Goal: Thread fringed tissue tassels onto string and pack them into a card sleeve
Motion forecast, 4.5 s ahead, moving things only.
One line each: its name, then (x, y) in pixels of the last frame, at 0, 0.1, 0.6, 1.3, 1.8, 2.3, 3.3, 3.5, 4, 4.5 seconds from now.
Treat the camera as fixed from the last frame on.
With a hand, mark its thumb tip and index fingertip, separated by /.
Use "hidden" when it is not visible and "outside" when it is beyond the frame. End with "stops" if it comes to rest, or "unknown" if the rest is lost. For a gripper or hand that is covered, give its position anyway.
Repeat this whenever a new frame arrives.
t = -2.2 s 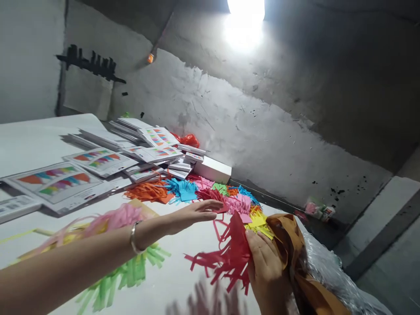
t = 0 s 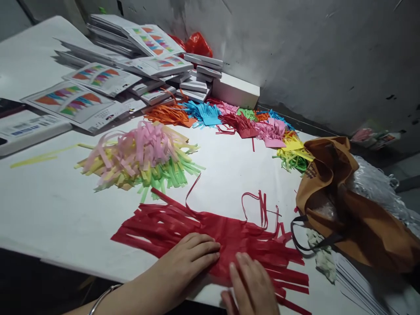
red fringed tissue tassel: (223, 242) (222, 244) (219, 249) (225, 244) (228, 243) (219, 241) (213, 241) (217, 241) (219, 243) (221, 242)
left hand: (204, 265)/(222, 260) (201, 263)/(217, 262) (206, 263)/(212, 267) (207, 229)/(207, 237) (212, 243)/(217, 239) (203, 235)/(200, 243) (206, 240)/(204, 245) (206, 248)/(209, 245) (205, 252)/(204, 251) (204, 235)/(204, 242)
right hand: (233, 282)/(226, 267) (232, 279)/(220, 266) (233, 274)/(227, 267) (244, 241)/(243, 243) (231, 257)/(224, 252) (237, 248)/(233, 252) (226, 252)/(216, 244) (231, 252)/(222, 244) (235, 257)/(228, 254) (241, 240)/(241, 248)

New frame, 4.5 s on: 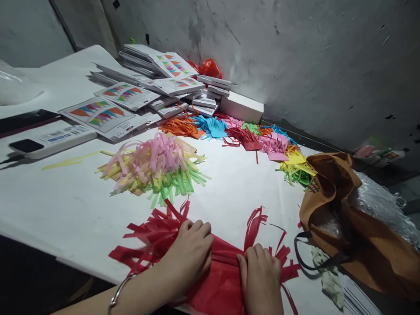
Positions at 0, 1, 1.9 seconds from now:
red fringed tissue tassel: (224, 254) (224, 256) (223, 242)
left hand: (208, 245)/(208, 253) (215, 255)/(209, 262) (214, 271)/(227, 277)
right hand: (244, 253)/(244, 262) (243, 266)/(236, 268) (234, 253)/(229, 257)

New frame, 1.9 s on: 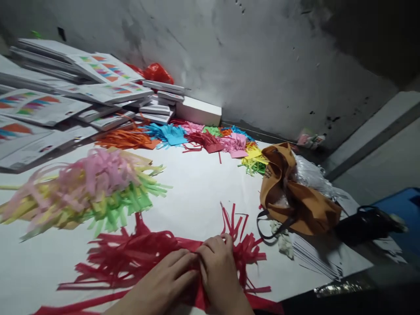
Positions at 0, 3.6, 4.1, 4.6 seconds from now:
red fringed tissue tassel: (189, 247) outside outside outside
left hand: (183, 279)/(197, 277) (197, 311)/(204, 301) outside outside

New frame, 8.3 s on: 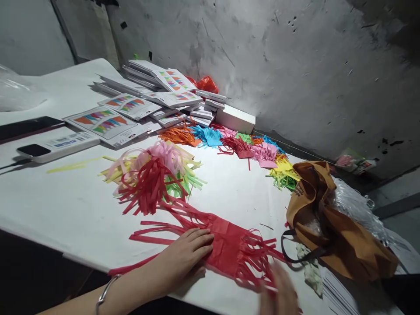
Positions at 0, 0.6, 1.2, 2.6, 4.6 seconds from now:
red fringed tissue tassel: (222, 245) (222, 251) (221, 245) (212, 252) (215, 256)
left hand: (203, 265)/(217, 251) (199, 246)/(204, 254) (205, 237)/(211, 237) (206, 248)/(201, 254) (213, 254)/(206, 255)
right hand: (250, 284)/(257, 261) (233, 258)/(231, 265) (228, 261)/(220, 256) (224, 259)/(217, 260) unknown

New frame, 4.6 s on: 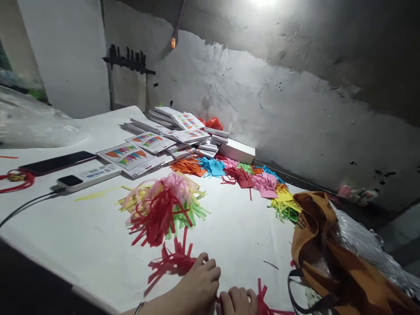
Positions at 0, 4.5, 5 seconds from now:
red fringed tissue tassel: (219, 300) outside (182, 250)
left hand: (216, 299)/(209, 299) outside (194, 253)/(197, 259)

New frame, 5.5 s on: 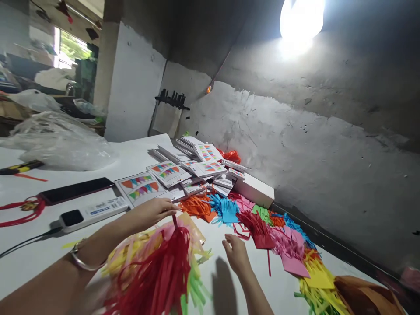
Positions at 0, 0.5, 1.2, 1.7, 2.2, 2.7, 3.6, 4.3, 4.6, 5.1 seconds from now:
red fringed tissue tassel: (167, 267) (188, 245) stops
stack of blue fringed tissue: (225, 208) (229, 211) (224, 235) (225, 237) (223, 238) (224, 241) (224, 245) (227, 242) (235, 195) (236, 214)
blue fringed tissue sheet: hidden hidden hidden hidden hidden hidden hidden (252, 252) (266, 267) (263, 274)
left hand: (178, 212)/(178, 216) (231, 217)/(229, 215) (240, 220)/(234, 220) (239, 228)/(229, 227) (236, 229)/(228, 230) (237, 232)/(229, 231) (229, 232)/(236, 230) (228, 221)/(226, 220) (235, 178)/(233, 178) (257, 278)/(272, 250)
right hand: (223, 239)/(223, 235) (226, 219)/(228, 219) (237, 219)/(234, 217) (232, 228)/(235, 231) (231, 236)/(230, 233) (233, 235)/(230, 239) (239, 235)/(233, 233) (263, 247)/(259, 246) (287, 269)/(285, 267) (280, 271)/(273, 266)

